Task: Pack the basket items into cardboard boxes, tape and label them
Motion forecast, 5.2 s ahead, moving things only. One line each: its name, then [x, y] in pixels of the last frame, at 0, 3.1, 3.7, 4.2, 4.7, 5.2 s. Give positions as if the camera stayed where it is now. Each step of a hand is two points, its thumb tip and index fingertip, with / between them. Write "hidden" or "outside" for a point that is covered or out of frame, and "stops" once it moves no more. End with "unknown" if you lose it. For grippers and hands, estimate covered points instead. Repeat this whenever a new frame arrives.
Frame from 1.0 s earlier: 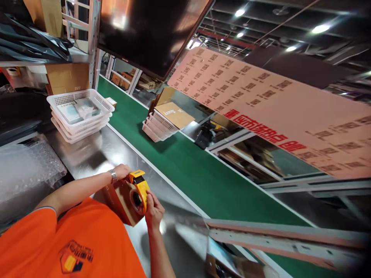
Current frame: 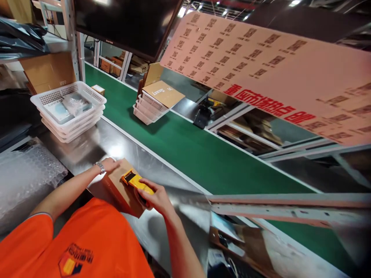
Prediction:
small brown cardboard box: [123, 188] [127, 173] stops
bubble-wrapped item: [74, 103] [74, 103] [55, 126] [50, 125] [30, 119] [30, 119]
white perforated plastic basket: [69, 106] hidden [78, 123] stops
right hand: [136, 189]/[137, 182] [127, 149]/[130, 147] [87, 135]/[85, 137] [92, 137]/[91, 139] [98, 130]/[98, 131] [101, 134]/[100, 130]

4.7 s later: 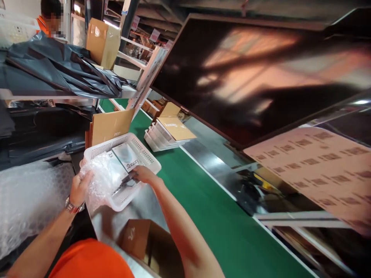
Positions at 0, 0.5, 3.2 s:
bubble-wrapped item: [103, 178] [105, 177] [176, 270]
left hand: [95, 171]/[94, 177] [97, 169]/[97, 171] [179, 249]/[173, 261]
right hand: [135, 176]/[133, 176] [135, 181]/[134, 175] [177, 266]/[174, 250]

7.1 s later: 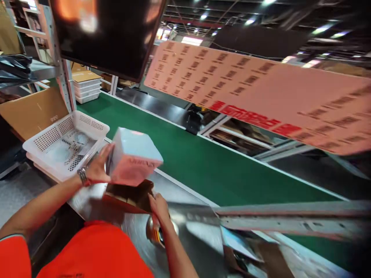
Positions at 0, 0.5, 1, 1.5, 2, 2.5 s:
bubble-wrapped item: hidden hidden [162, 195] [134, 192] [139, 200] hidden
pair of light blue product boxes: [133, 157] [124, 189] [120, 195] stops
left hand: [115, 176]/[114, 145] [105, 205]/[124, 180] [112, 210]/[113, 190] [111, 212]/[114, 191] [85, 156]/[90, 147] [87, 156]/[88, 152]
right hand: [150, 193]/[150, 197] [144, 188]/[144, 190] [154, 181]/[154, 182] [138, 190]/[133, 183] [144, 187]/[146, 187] [145, 189]/[146, 193]

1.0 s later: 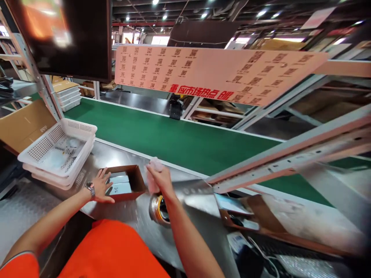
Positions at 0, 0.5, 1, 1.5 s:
small brown cardboard box: [122, 184] [121, 184] [127, 189] [128, 187]
bubble-wrapped item: [154, 175] [132, 181] [137, 187] hidden
left hand: [114, 201]/[112, 183] [113, 203]/[114, 185] [80, 158]/[83, 149] [82, 158]/[83, 155]
right hand: [144, 165]/[146, 167] [134, 179]/[130, 174] [138, 174]/[141, 175] [141, 176]/[143, 180]

